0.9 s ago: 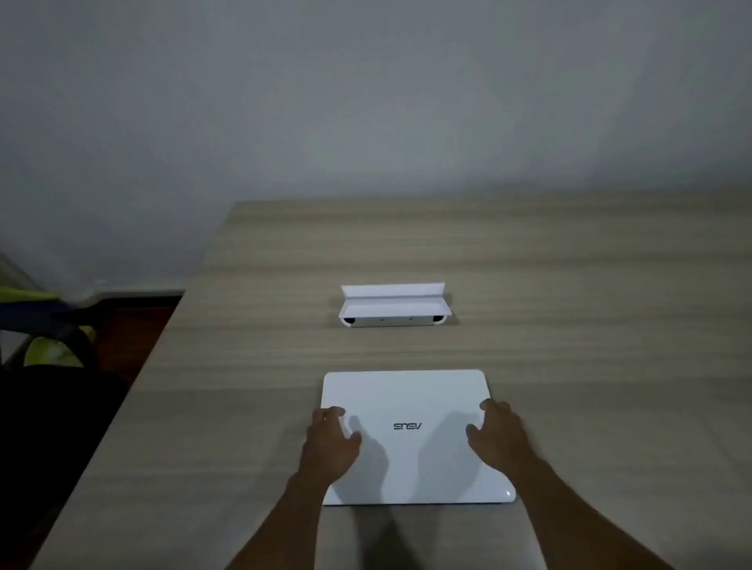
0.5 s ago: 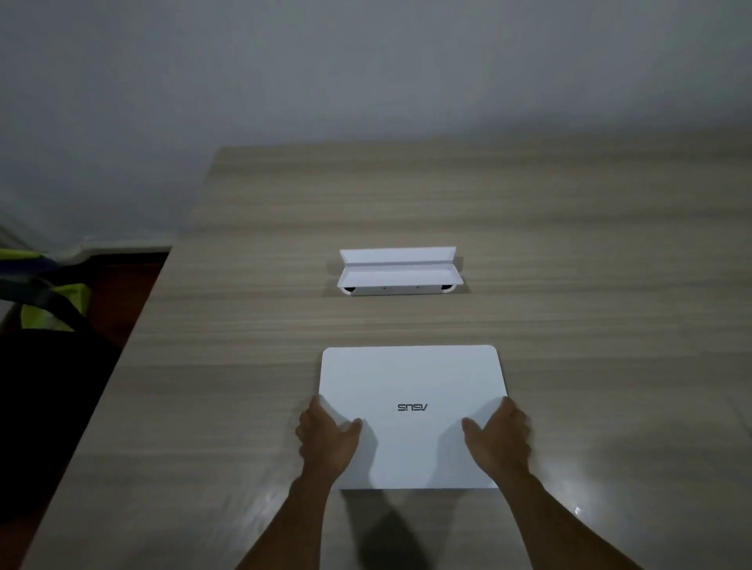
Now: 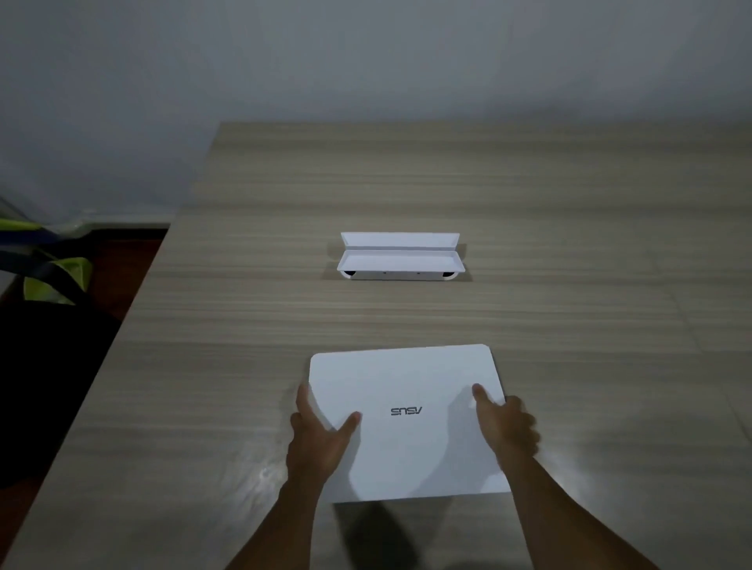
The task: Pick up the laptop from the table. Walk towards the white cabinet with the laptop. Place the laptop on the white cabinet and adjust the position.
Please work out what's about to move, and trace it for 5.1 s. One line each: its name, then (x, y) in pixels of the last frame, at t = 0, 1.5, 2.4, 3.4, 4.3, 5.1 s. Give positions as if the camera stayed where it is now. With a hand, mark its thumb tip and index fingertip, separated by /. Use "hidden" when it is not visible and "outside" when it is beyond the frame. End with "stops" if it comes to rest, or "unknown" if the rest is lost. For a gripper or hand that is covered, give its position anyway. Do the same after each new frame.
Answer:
white ASUS laptop: (408, 420) outside outside hidden hidden hidden
left hand: (360, 412)/(304, 386) outside unknown
right hand: (475, 389)/(508, 407) outside outside unknown

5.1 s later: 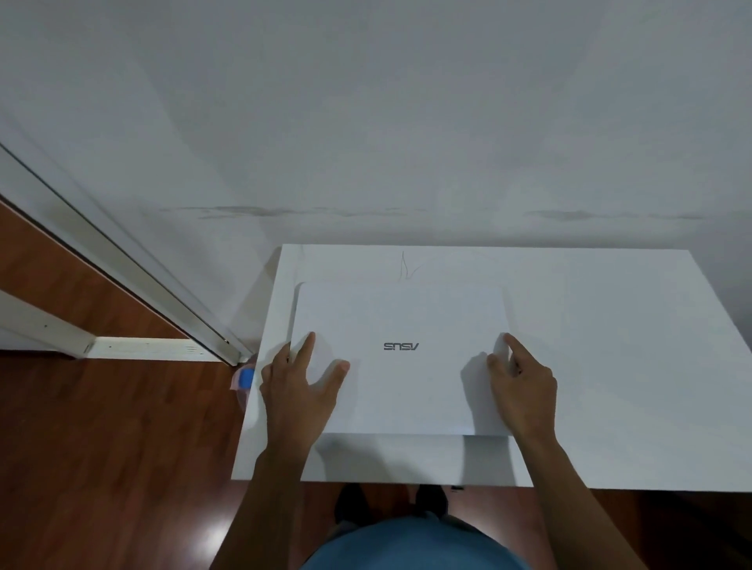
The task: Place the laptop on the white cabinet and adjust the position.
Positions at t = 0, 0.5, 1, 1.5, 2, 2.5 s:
white ASUS laptop: (402, 355) (400, 353) (397, 330) (390, 287) stops
left hand: (342, 360)/(309, 333) (353, 432)/(311, 347) (352, 405)/(308, 331) (347, 354)/(308, 290) (348, 345)/(309, 278) (370, 387)/(354, 336)
right hand: (494, 354)/(503, 335) (448, 433)/(494, 352) (450, 413)/(493, 338) (438, 360)/(481, 296) (434, 348)/(479, 285) (461, 332)/(504, 283)

